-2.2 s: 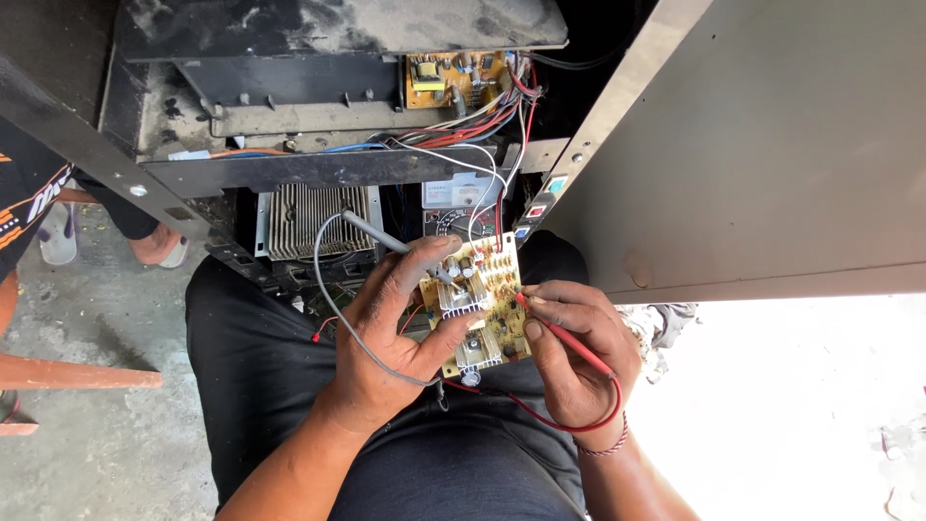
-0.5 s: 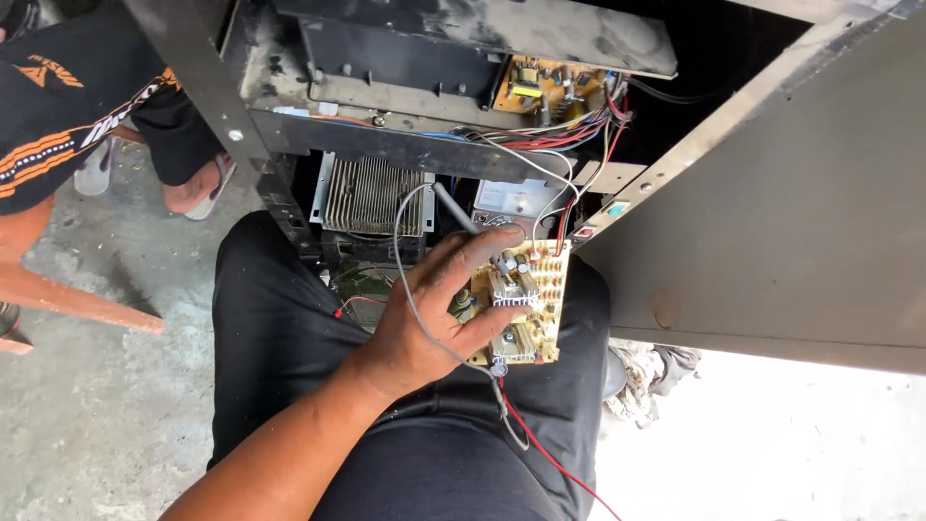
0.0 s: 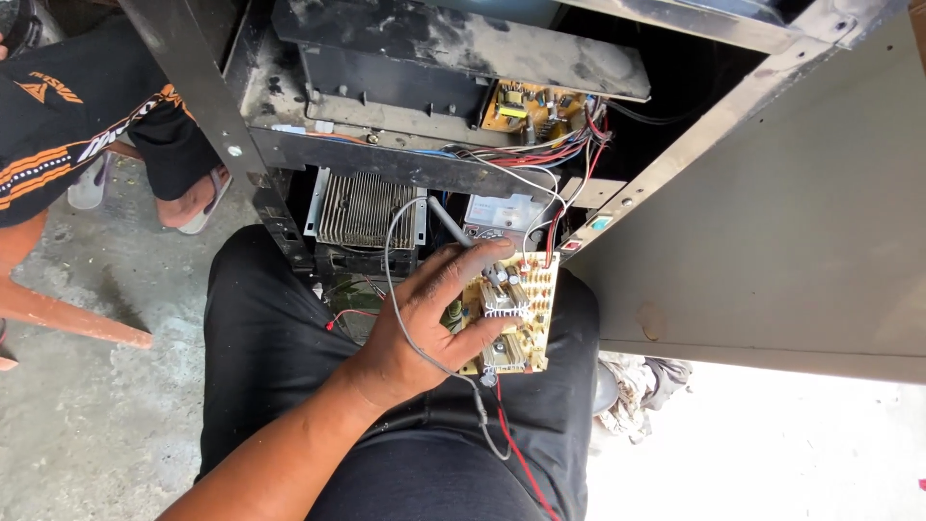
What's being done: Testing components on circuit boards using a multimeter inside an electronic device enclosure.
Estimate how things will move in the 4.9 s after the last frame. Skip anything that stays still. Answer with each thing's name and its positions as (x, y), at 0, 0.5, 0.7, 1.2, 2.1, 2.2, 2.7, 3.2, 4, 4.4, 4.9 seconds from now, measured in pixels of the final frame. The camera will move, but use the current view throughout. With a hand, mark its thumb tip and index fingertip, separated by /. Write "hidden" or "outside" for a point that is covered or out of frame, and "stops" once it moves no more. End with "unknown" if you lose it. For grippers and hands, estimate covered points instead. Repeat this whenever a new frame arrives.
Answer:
red multimeter probe: hidden hidden hidden (620, 379) (573, 332) (572, 332) (571, 337) (586, 343) (624, 281) (653, 274) (623, 264)
left hand: (512, 321)/(506, 244) (510, 318)/(504, 246) (512, 317)/(501, 246) (506, 318)/(494, 243) (504, 323)/(494, 247) (503, 323)/(494, 247) (500, 326)/(492, 249) (495, 324)/(488, 249) (491, 324)/(485, 243) (489, 323)/(485, 244) (493, 335)/(494, 254)

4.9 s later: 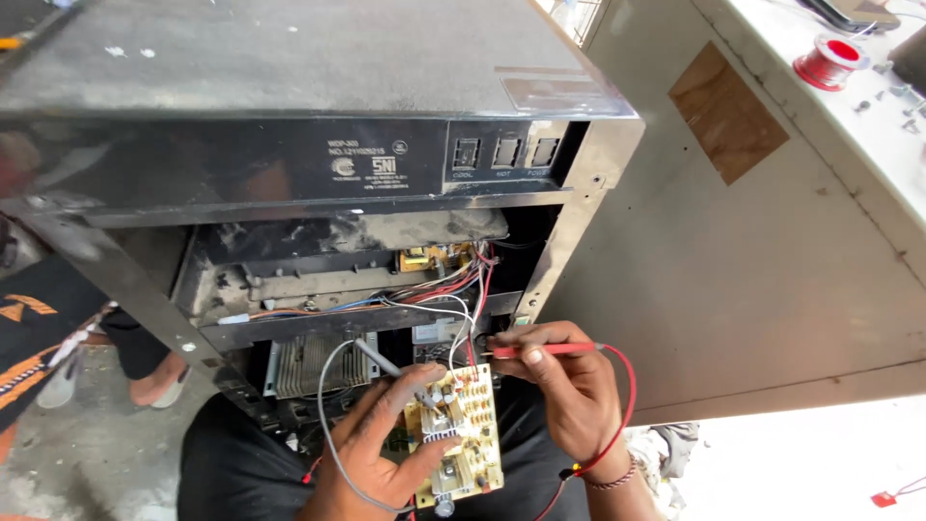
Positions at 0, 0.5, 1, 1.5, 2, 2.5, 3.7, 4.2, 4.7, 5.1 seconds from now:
red multimeter probe: (541, 350) (524, 352) (524, 355) (562, 355) (554, 420) (544, 419) (539, 421) stops
right hand: (536, 347)/(523, 351) (507, 355)/(503, 358) (504, 360)/(493, 371) (556, 358)/(546, 346) (530, 425)/(536, 405) (518, 418)/(523, 406) (510, 419)/(519, 408) stops

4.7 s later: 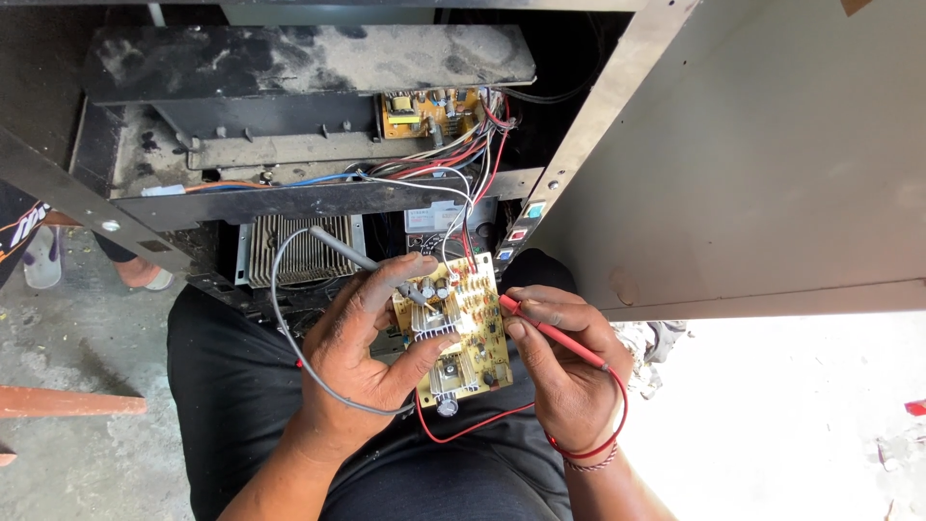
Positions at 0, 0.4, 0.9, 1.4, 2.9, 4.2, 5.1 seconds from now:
red multimeter probe: (550, 330) (549, 331) (545, 331) (544, 332) (523, 351) (517, 355) (514, 356)
right hand: (514, 327)/(525, 314) (512, 326)/(524, 313) (509, 326)/(520, 313) (506, 325)/(517, 312) (492, 331)/(499, 328) (486, 333)/(493, 327) (484, 337)/(492, 331)

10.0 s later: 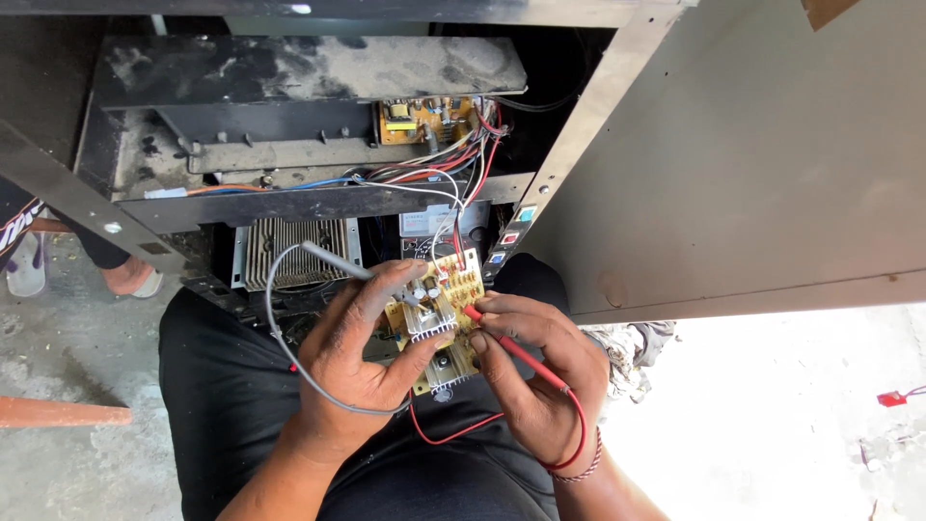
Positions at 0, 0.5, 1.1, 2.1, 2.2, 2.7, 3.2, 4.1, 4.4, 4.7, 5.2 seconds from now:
yellow circuit board with silver heatsinks: (443, 321) (441, 324) (443, 324) (420, 312) (412, 300) (405, 285) (408, 271) (408, 259) (408, 262) (404, 278) (418, 309)
grey multimeter probe: (354, 271) (367, 272) (370, 272) (348, 240) (337, 225) (301, 180) (304, 167) (337, 138) (345, 135) (365, 152) (384, 180)
red multimeter probe: (515, 347) (508, 331) (507, 333) (552, 345) (550, 345) (542, 329) (522, 324) (512, 314) (508, 316) (499, 328) (511, 349)
left hand: (443, 331)/(411, 267) (451, 334)/(422, 271) (455, 334)/(427, 271) (427, 315)/(401, 243) (421, 306)/(396, 234) (400, 277)/(369, 190) (401, 264)/(366, 176) (407, 263)/(397, 151) (408, 265)/(403, 152) (410, 277)/(419, 171) (414, 298)/(436, 204)
right hand: (477, 334)/(483, 325) (472, 315)/(478, 314) (472, 318)/(474, 314) (520, 339)/(530, 331) (517, 340)/(527, 332) (523, 333)/(513, 313) (481, 340)/(494, 302) (469, 327)/(482, 288) (465, 332)/(480, 290) (453, 348)/(462, 303) (464, 373)/(472, 327)

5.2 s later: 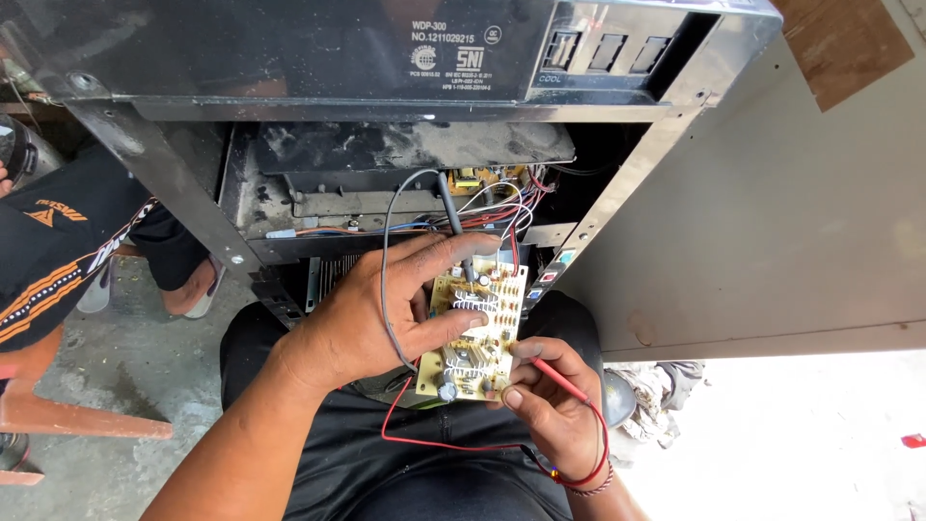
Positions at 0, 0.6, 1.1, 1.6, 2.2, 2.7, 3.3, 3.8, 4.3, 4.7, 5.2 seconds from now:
yellow circuit board with silver heatsinks: (473, 333) (473, 327) (477, 300) (471, 285) (473, 282) (475, 281) stops
grey multimeter probe: (456, 224) (439, 221) (403, 205) (409, 199) (401, 206) (399, 207) (408, 212) (405, 205) (401, 211) (412, 211) (420, 207)
red multimeter probe: (551, 373) (555, 368) (566, 343) (556, 330) (554, 332) (555, 337) (550, 337) (551, 329) (560, 330) stops
left hand: (475, 322)/(497, 244) (475, 314)/(482, 236) (469, 288)/(454, 210) (475, 287)/(460, 203) (477, 286)/(455, 213) (479, 285)/(455, 214) (486, 296)/(462, 223) (486, 297)/(457, 224) (482, 299)/(458, 228) (484, 297)/(463, 229) (486, 298)/(468, 215)
right hand: (509, 393)/(516, 352) (515, 388)/(519, 345) (528, 358)/(538, 320) (519, 344)/(529, 303) (522, 346)/(530, 305) (526, 351)/(535, 311) (511, 346)/(526, 306) (508, 338)/(525, 304) (515, 336)/(533, 301) stops

